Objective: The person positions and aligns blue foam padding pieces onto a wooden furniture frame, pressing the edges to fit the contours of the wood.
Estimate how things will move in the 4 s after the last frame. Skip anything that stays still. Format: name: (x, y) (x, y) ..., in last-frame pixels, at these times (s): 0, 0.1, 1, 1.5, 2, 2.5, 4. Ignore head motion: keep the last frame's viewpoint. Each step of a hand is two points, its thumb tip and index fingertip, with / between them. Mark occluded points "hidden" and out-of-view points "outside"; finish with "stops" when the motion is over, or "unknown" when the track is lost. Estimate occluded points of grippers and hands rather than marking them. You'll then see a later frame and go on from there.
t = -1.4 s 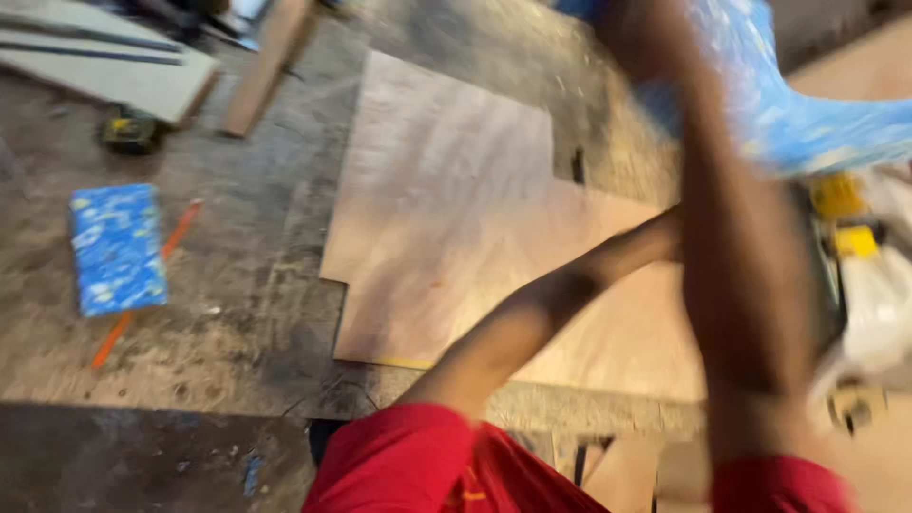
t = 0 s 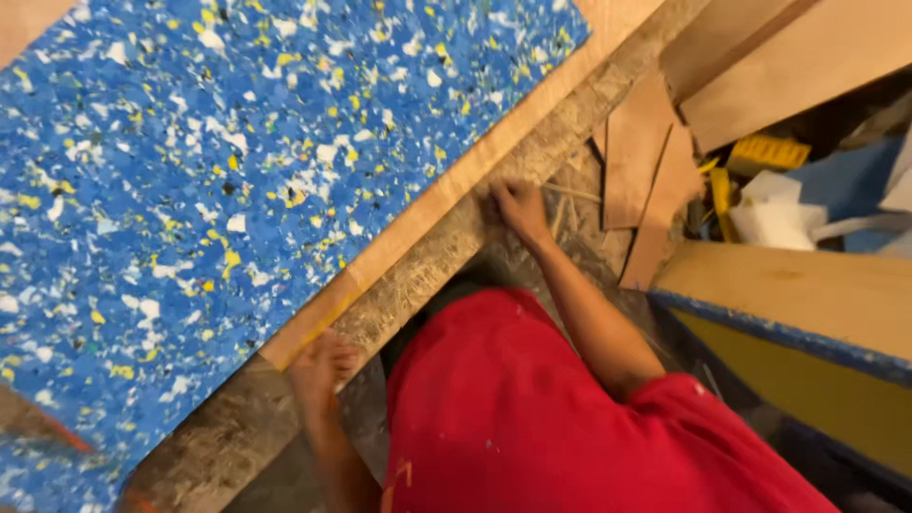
large blue speckled foam sheet: (228, 164) (228, 164) (362, 160) (364, 154) (375, 157) (404, 137) (397, 161)
left hand: (334, 337)/(340, 338) (361, 318)/(356, 316) (514, 83)/(506, 111) (510, 96)/(507, 100) (507, 88)/(500, 106) (526, 84)/(519, 72) (560, 77)/(558, 72)
right hand: (494, 188)/(490, 207) (500, 199)/(498, 212) (569, 32)/(570, 34) (555, 45)/(567, 41) (548, 64)/(558, 55) (566, 67)/(566, 64) (570, 77)/(566, 76)

